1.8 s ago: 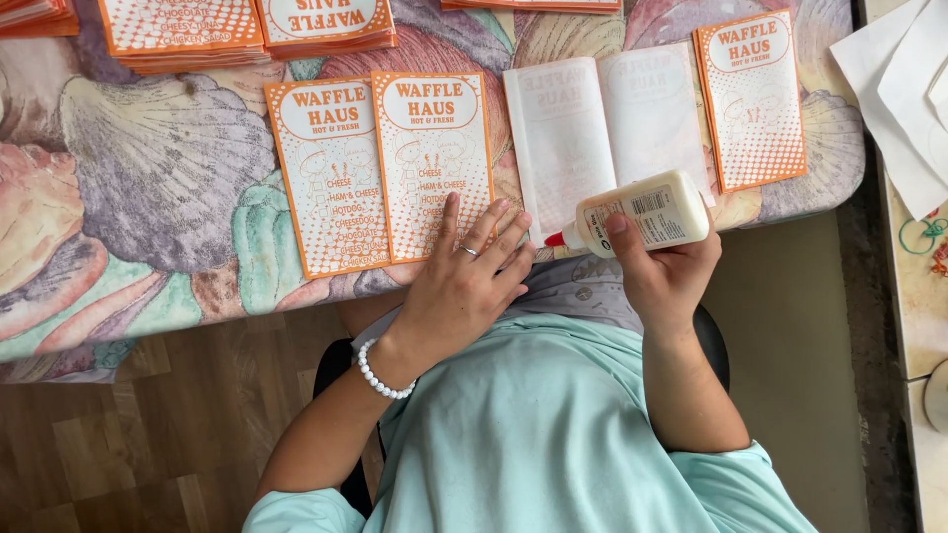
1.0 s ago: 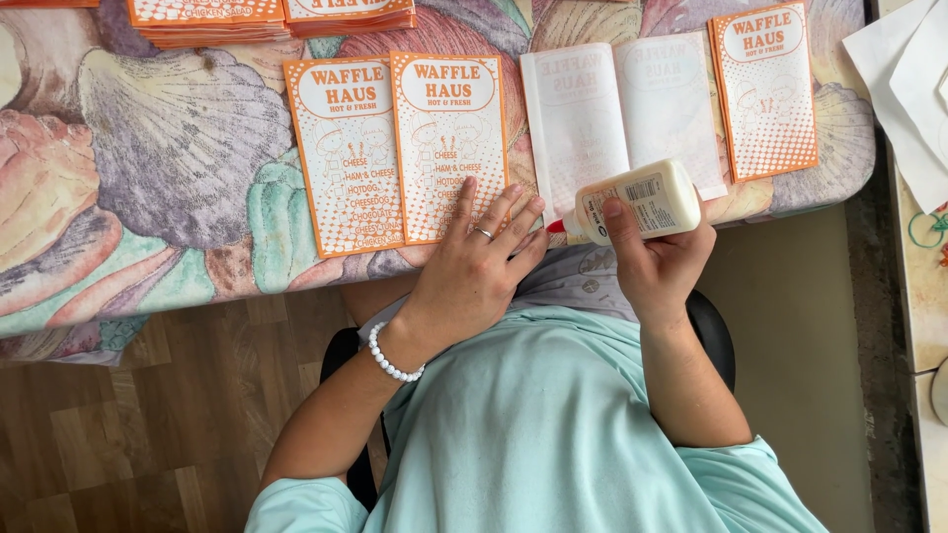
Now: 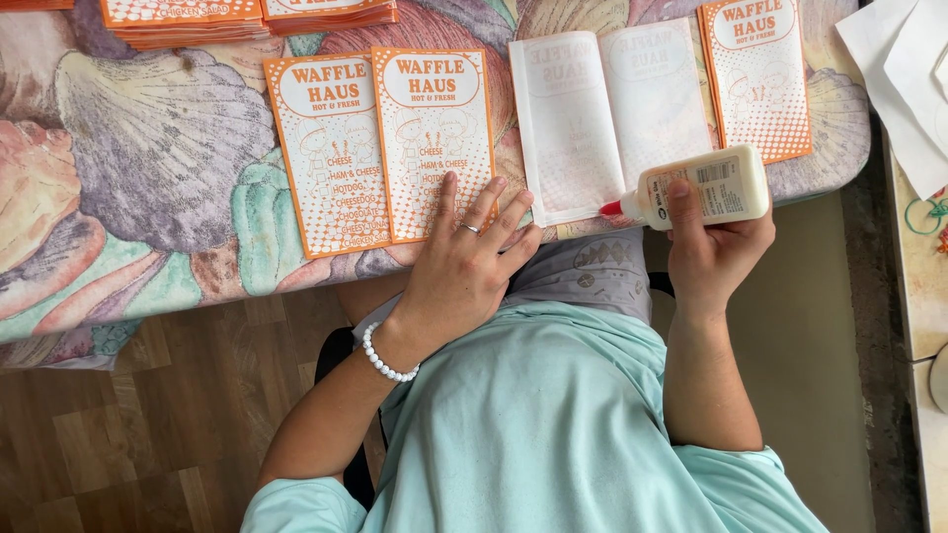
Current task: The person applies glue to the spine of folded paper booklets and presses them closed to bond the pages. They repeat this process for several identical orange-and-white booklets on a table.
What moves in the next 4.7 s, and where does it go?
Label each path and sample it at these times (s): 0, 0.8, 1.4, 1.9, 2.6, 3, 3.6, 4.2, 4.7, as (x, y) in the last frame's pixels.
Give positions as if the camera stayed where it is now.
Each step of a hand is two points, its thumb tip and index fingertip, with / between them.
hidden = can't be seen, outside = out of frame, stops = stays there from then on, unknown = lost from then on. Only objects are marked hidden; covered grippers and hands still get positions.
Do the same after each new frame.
white glue bottle with red tip: (699, 190) (782, 177) (827, 171) (890, 206) (774, 195) (774, 190) (874, 190) (619, 171) (613, 132)
right hand: (680, 182)/(697, 183) (771, 163)/(783, 171) (821, 152)/(829, 169) (891, 193)/(904, 202) (765, 182)/(768, 188) (761, 176)/(778, 181) (858, 184)/(908, 179) (587, 175)/(615, 158) (584, 137)/(611, 111)

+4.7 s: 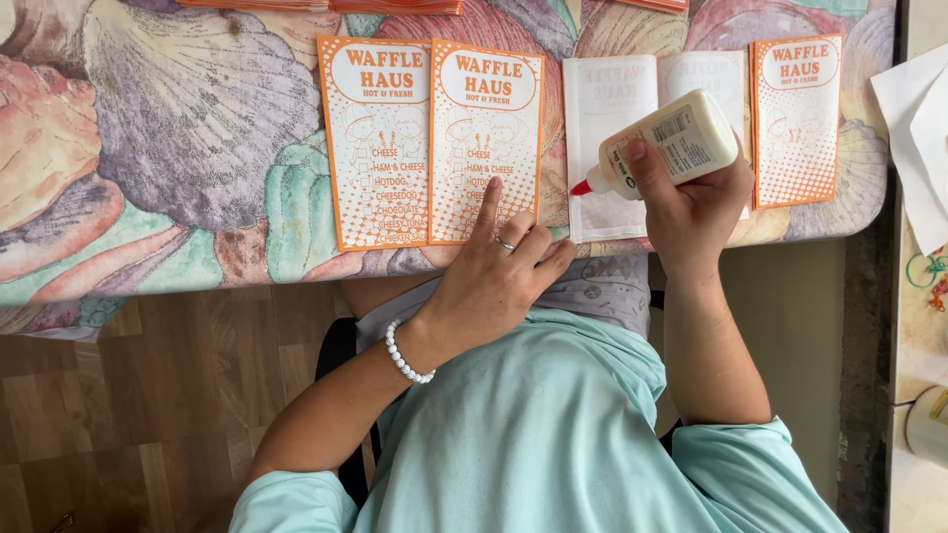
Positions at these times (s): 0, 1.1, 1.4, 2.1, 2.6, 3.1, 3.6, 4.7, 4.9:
white glue bottle with red tip: (667, 147) (662, 32) (662, 1) outside (889, 190) (889, 224) stops
orange-and-white Waffle Haus paper booklet: (659, 145) (659, 145) (659, 145) (659, 145) (622, 140) (763, 312) (605, 398) (677, 337) (693, 329)
left hand: (554, 256)/(565, 246) (539, 264)/(559, 254) (539, 264)/(560, 253) (541, 197)/(540, 176) (604, 85)/outside (675, 255)/(846, 233) (566, 339)/(599, 317) (666, 319)/(665, 306) (677, 330)/(674, 317)
right hand: (635, 148)/(665, 125) (631, 23)/(663, 29) outside/(659, 1) outside (910, 188)/(925, 210) outside (680, 345)/(674, 311) (722, 341)/(856, 255) (730, 335)/(889, 262)

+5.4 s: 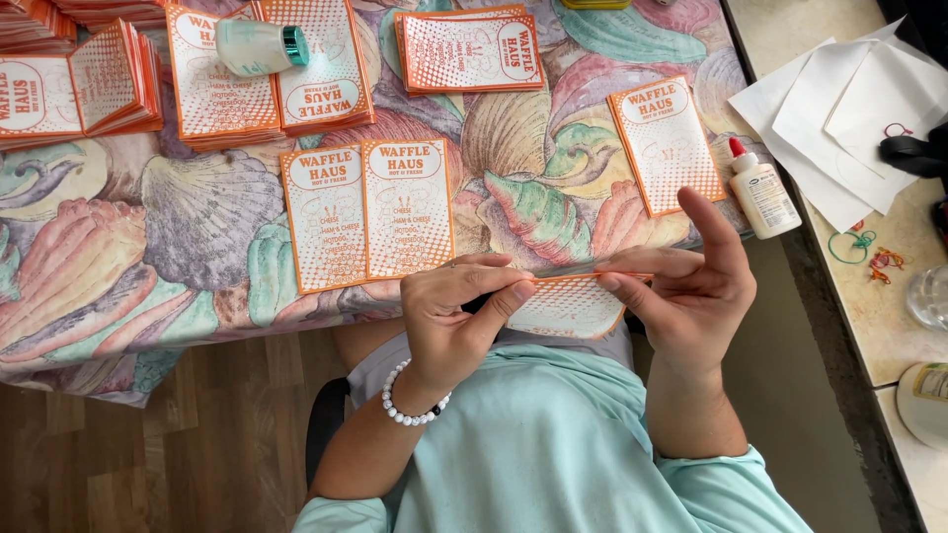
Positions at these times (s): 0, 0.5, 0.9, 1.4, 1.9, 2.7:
orange-and-white Waffle Haus paper booklet: (567, 303) (531, 290) (526, 281) (540, 298) (561, 314) (521, 297)
left hand: (530, 279)/(525, 281) (512, 276)/(510, 280) (492, 275)/(487, 276) (523, 287)/(507, 260) (528, 286)/(524, 287) (544, 303)/(532, 263)
right hand: (604, 281)/(690, 190) (565, 259)/(566, 263) (559, 275)/(584, 194) (571, 279)/(609, 212) (595, 270)/(625, 227) (560, 290)/(559, 288)

